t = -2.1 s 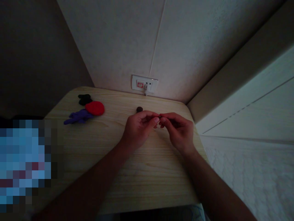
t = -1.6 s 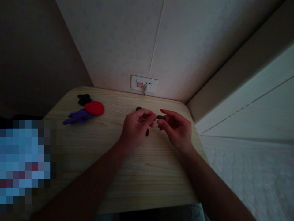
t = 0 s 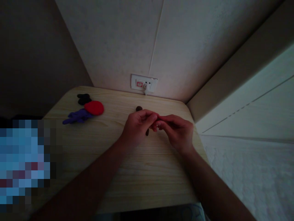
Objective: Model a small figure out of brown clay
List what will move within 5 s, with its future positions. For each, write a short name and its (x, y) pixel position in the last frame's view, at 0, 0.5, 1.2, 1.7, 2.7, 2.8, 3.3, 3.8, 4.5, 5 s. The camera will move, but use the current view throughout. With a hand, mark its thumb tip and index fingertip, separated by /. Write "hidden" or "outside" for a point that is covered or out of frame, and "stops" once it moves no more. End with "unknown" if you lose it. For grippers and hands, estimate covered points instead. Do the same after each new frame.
small brown clay piece: (158, 118) (158, 118) (157, 117) hidden hidden hidden hidden (149, 113) (155, 118) (153, 120)
left hand: (161, 115)/(159, 118) (159, 114)/(157, 119) (159, 115)/(156, 112) (172, 126)/(178, 119) (164, 93)/(173, 82) (151, 84)/(163, 77) (180, 119)/(183, 118) (148, 106)/(147, 107) (156, 121)/(153, 116) (154, 121)/(151, 119)
right hand: (156, 123)/(157, 119) (157, 120)/(159, 120) (155, 123)/(158, 118) (182, 106)/(171, 95) (184, 112)/(164, 88) (164, 141)/(154, 97) (185, 97)/(171, 89) (150, 123)/(152, 111) (154, 121)/(155, 118) (152, 124)/(150, 122)

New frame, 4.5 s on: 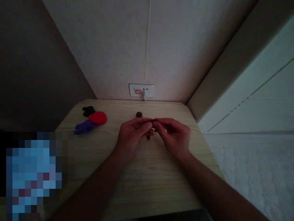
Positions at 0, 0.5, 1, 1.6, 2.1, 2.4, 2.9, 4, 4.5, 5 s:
left hand: (154, 124)/(151, 120) (152, 125)/(150, 123) (152, 124)/(151, 122) (150, 121)/(151, 126) (152, 120)/(151, 121) (152, 122)/(149, 120) (153, 124)/(151, 121) (155, 126)/(151, 123) stops
right hand: (153, 124)/(154, 121) (151, 128)/(149, 125) (151, 127)/(148, 127) (150, 127)/(148, 123) (152, 127)/(148, 123) (152, 127)/(148, 122) (152, 127)/(147, 122) (153, 124)/(154, 125) (152, 127)/(146, 123) (152, 126)/(146, 124)

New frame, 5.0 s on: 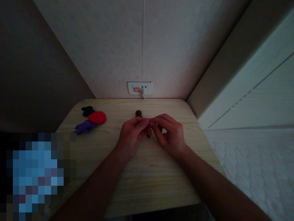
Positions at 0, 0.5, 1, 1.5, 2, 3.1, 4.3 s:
right hand: (152, 124)/(145, 123) (151, 122)/(150, 119) (153, 123)/(148, 119) (152, 120)/(152, 122) (150, 120)/(150, 119) stops

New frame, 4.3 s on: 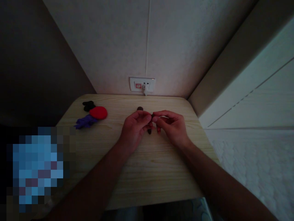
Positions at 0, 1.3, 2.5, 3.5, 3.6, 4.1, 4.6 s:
right hand: (151, 120)/(153, 116) (149, 125)/(154, 121) (150, 124)/(153, 119) (152, 120)/(154, 116) (151, 121)/(154, 116) (151, 121)/(153, 117) (155, 115)/(158, 113)

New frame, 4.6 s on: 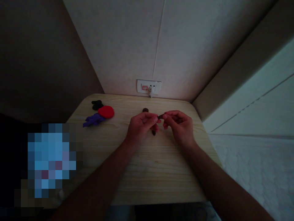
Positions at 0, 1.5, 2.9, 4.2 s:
right hand: (162, 116)/(164, 114) (161, 120)/(156, 116) (158, 119)/(160, 116) (160, 120)/(160, 118)

